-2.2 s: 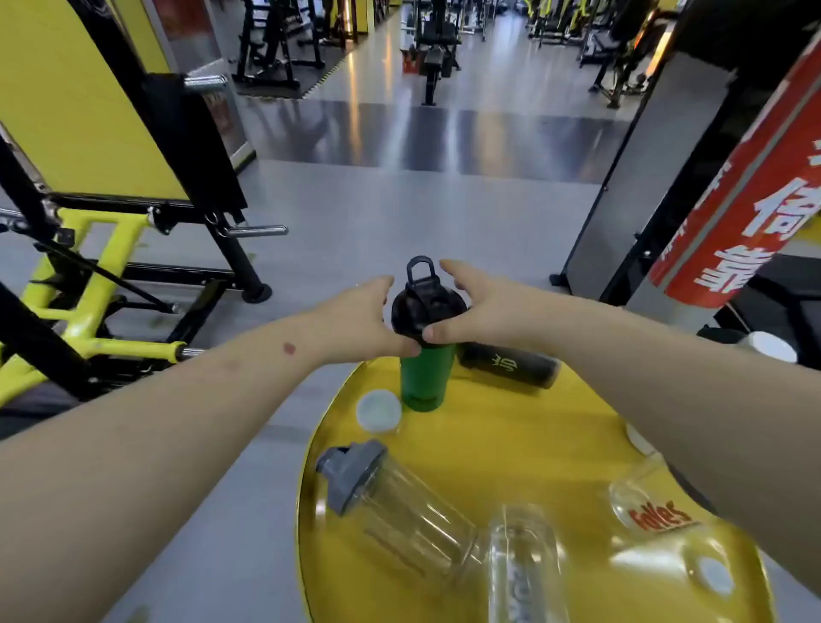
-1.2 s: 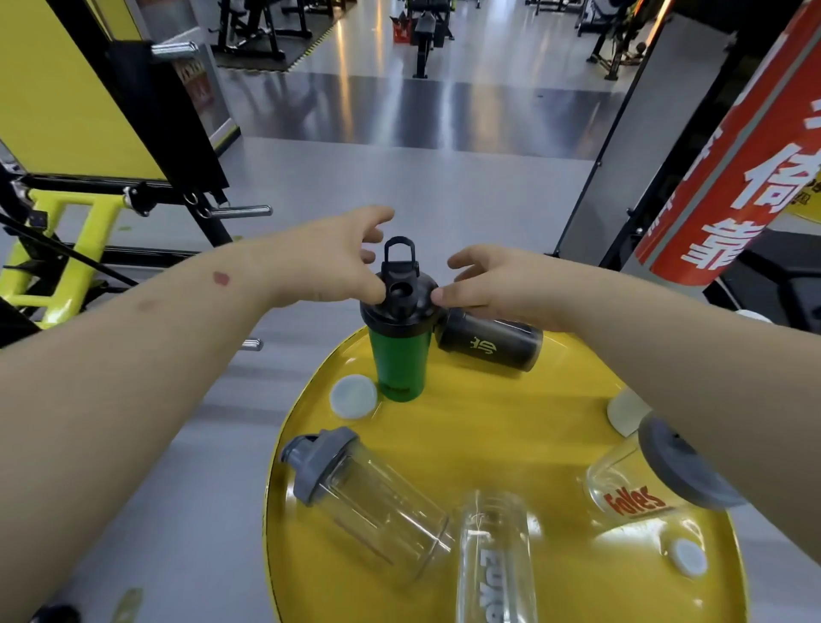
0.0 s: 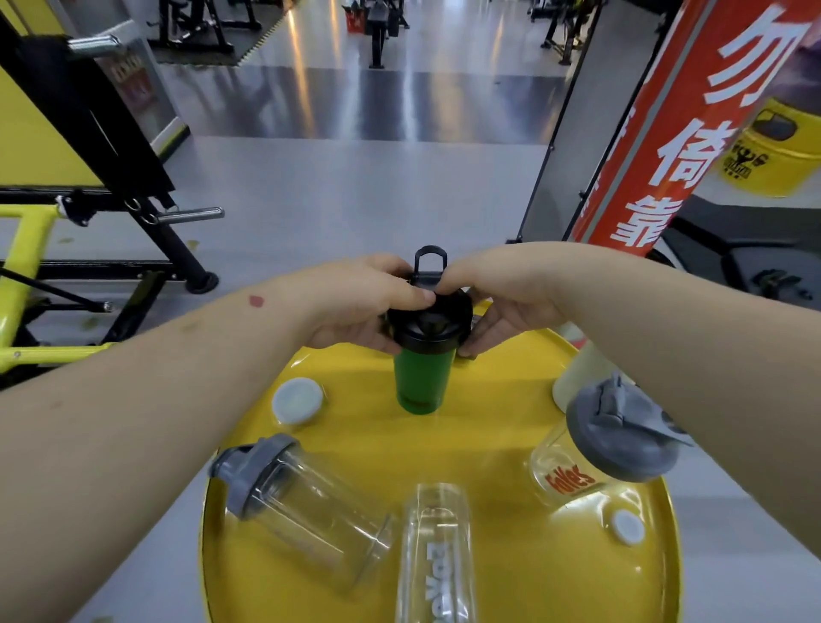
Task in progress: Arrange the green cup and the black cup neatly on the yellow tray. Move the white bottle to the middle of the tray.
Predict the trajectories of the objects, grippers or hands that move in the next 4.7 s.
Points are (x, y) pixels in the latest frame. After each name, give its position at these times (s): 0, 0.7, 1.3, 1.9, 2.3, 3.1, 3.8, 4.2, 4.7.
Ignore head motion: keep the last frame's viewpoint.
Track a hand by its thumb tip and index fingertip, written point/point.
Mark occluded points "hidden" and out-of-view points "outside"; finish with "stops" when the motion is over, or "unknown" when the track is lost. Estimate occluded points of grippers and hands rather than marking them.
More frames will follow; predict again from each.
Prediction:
green shaker cup with black lid: (426, 349) (427, 348) (427, 348) (427, 348) (427, 348) (427, 346) (504, 328) (509, 328) (510, 332)
black shaker cup: (409, 319) (399, 301) (392, 275) (350, 320) (335, 342) (347, 363) stops
white bottle: (590, 372) (590, 372) (590, 372) (590, 372) (590, 372) (590, 372) (590, 372) (720, 357) (661, 391)
left hand: (431, 299)/(432, 291) (399, 312)/(390, 308) (401, 282)/(378, 247) (347, 339)/(346, 265) (330, 364)/(325, 289) (410, 301)/(417, 292) (496, 281)/(500, 275) (489, 283)/(500, 263) (466, 306)/(496, 272)
right hand: (440, 295)/(440, 300) (457, 310)/(455, 316) (457, 294)/(451, 295) (347, 260)/(355, 255) (325, 291)/(339, 290) (446, 255)/(452, 291) (532, 245)/(538, 272) (618, 319)/(648, 291) (622, 330)/(599, 317)

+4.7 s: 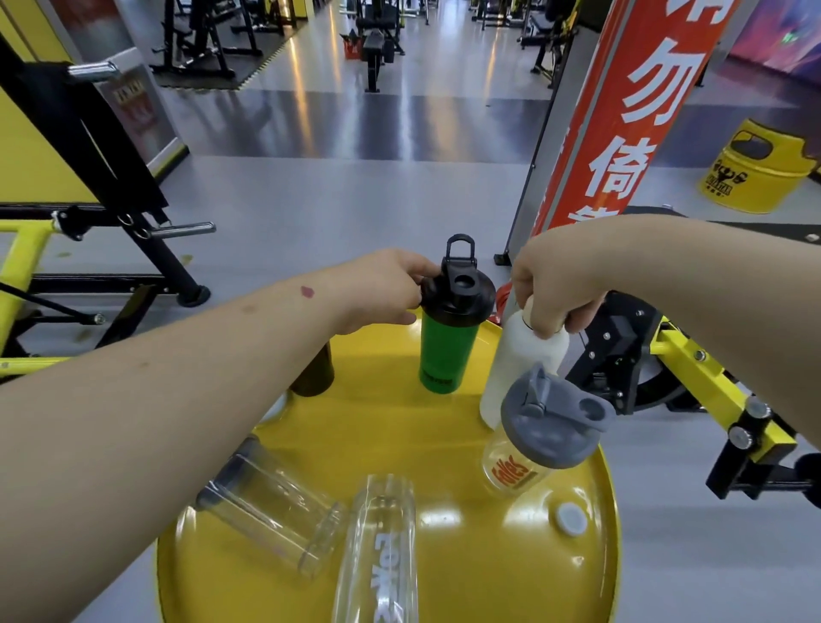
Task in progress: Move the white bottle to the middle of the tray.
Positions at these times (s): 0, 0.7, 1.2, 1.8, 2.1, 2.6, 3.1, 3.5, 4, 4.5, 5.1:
green shaker cup with black lid: (450, 329) (428, 340) (428, 340) (449, 332) (464, 338) (467, 334) (467, 333) (471, 331) (479, 331) (481, 332) (478, 324)
white bottle: (523, 361) (389, 368) (362, 336) (374, 330) (377, 331) stops
left hand: (411, 305)/(442, 275) (354, 342)/(386, 299) (372, 326)/(362, 289) (383, 320)/(372, 279) (386, 323)/(379, 281) (398, 327)/(394, 281) (394, 326)/(388, 283) (395, 308)/(370, 224) (495, 280)/(458, 261) (484, 283)/(474, 275) (210, 400)/(208, 385)
right hand: (547, 325)/(530, 314) (396, 322)/(386, 314) (347, 273)/(367, 243) (456, 330)/(438, 272) (478, 336)/(452, 278) (488, 330)/(457, 276) (487, 333)/(455, 276) (498, 314)/(468, 224) (503, 248)/(481, 233) (480, 248)/(481, 261) (242, 412)/(256, 405)

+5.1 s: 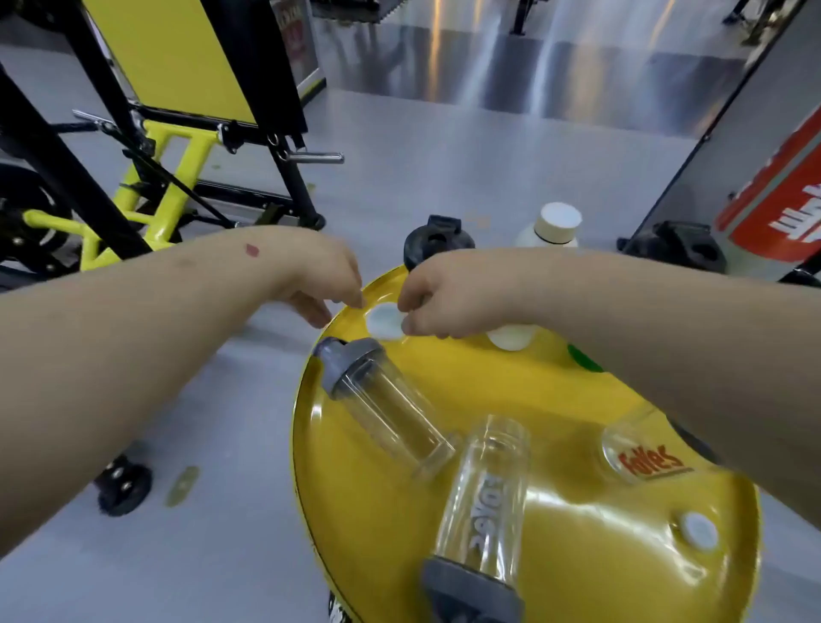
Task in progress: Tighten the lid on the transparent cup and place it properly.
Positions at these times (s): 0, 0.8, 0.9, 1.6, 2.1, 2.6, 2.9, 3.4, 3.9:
clear shaker cup with gray lid: (385, 405) (387, 372) (392, 355) (407, 377) (401, 391) stops
clear shaker cup with gray lid: (484, 520) (484, 520) (484, 520) (484, 520) (484, 520) (484, 520) (484, 520) (465, 512) (493, 500)
left hand: (363, 304)/(358, 291) (367, 317)/(365, 305) (377, 325)/(379, 293) (393, 388)/(429, 323) (377, 400)/(416, 337) (350, 374)/(366, 336) (357, 534)/(390, 497) (445, 599)/(466, 461) (512, 485)/(516, 465)
right hand: (403, 318)/(408, 317) (374, 341)/(384, 304) (389, 343)/(397, 298) (434, 392)/(419, 335) (424, 404)/(417, 354) (485, 421)/(508, 386) (448, 464)/(474, 403) (465, 472)/(501, 400) (499, 422)/(518, 426)

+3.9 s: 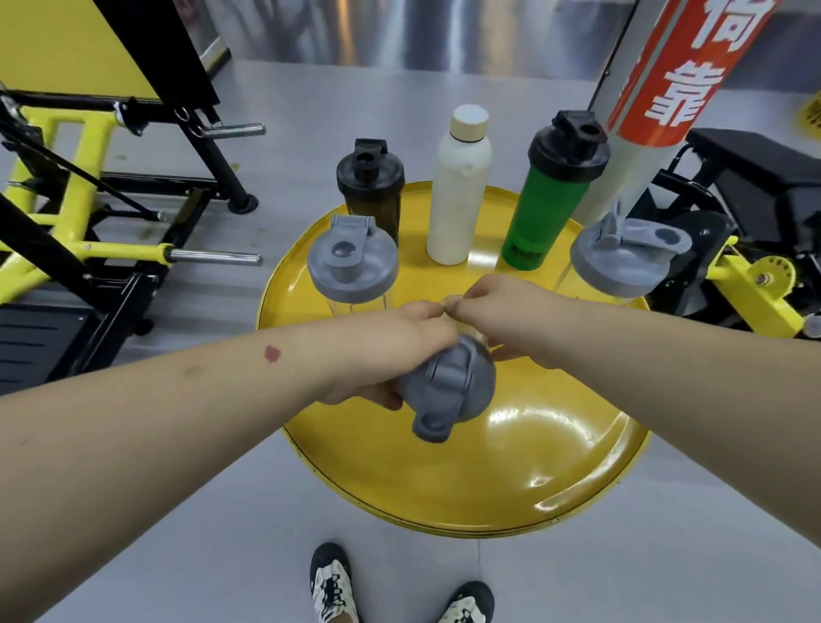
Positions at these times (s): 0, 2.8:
clear shaker cup with gray lid: (449, 372) (467, 285)
left hand: (456, 335)/(460, 329) (316, 248)/(322, 222)
right hand: (443, 301)/(461, 309) (366, 265)/(369, 249)

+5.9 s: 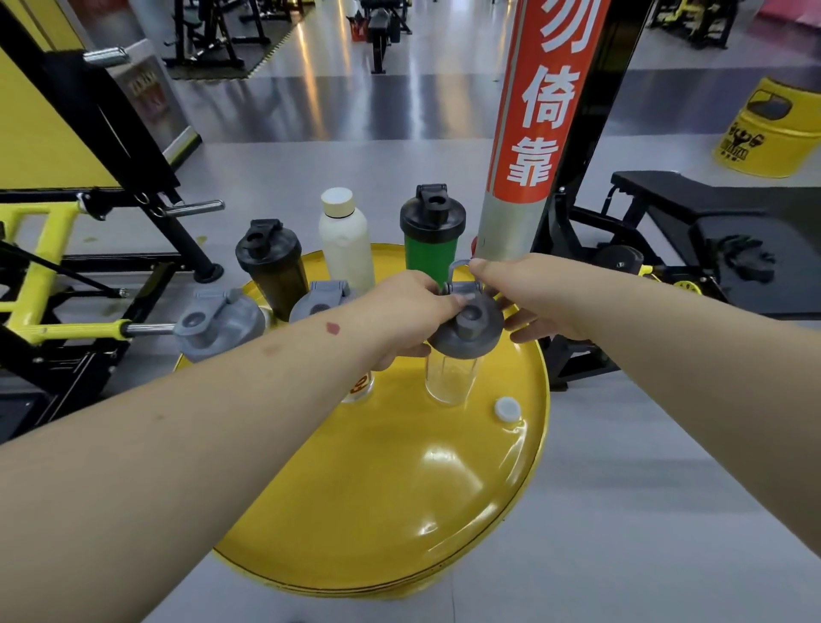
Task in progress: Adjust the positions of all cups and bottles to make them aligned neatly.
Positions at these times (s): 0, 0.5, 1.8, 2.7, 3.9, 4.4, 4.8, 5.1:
clear shaker cup with gray lid: (228, 334) (228, 334) (228, 334) (222, 354) (241, 345) stops
clear shaker cup with gray lid: (339, 335) (339, 335) (339, 335) (323, 342) (320, 341) (325, 343) (340, 345) (344, 345)
clear shaker cup with red logo: (459, 342) (455, 343) (453, 343) (428, 355) (428, 355) (428, 355) (439, 340) (441, 339)
left hand: (469, 294)/(461, 308) (462, 299)/(458, 304) (431, 324)/(437, 291) (243, 325)/(239, 265) (245, 331)/(233, 291) (295, 299)/(295, 238) (338, 358)/(355, 271) (335, 358)/(353, 271)
right hand: (465, 264)/(484, 290) (466, 285)/(471, 294) (474, 294)/(470, 293) (296, 363)/(313, 273) (308, 365)/(314, 278) (374, 300)/(374, 226) (445, 371)/(430, 280) (438, 368)/(434, 286)

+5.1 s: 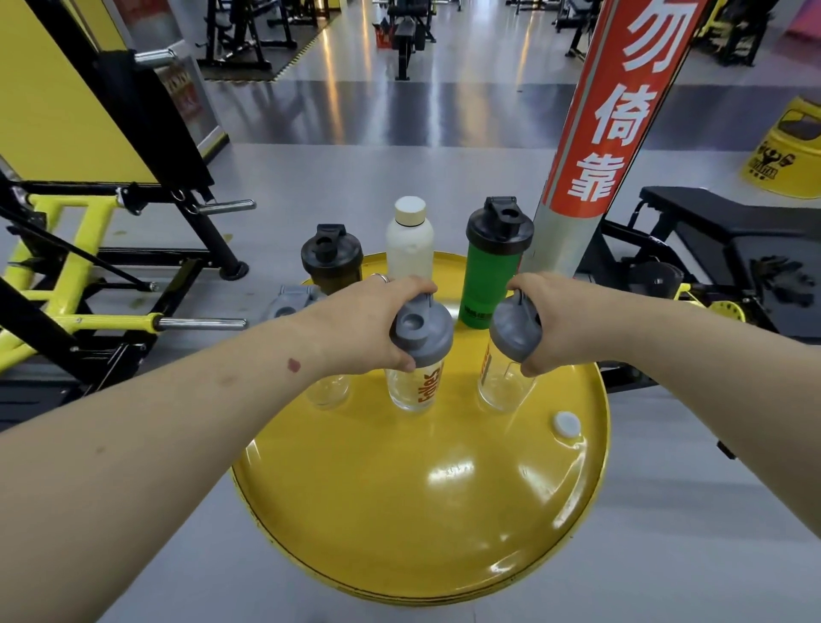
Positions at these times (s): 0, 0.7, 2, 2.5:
left hand: (417, 366)/(434, 281) (408, 364)/(426, 267) (333, 272)/(341, 219) (334, 271)/(342, 219)
right hand: (520, 381)/(510, 299) (475, 324)/(502, 275) (479, 252)/(502, 198) (477, 249)/(502, 195)

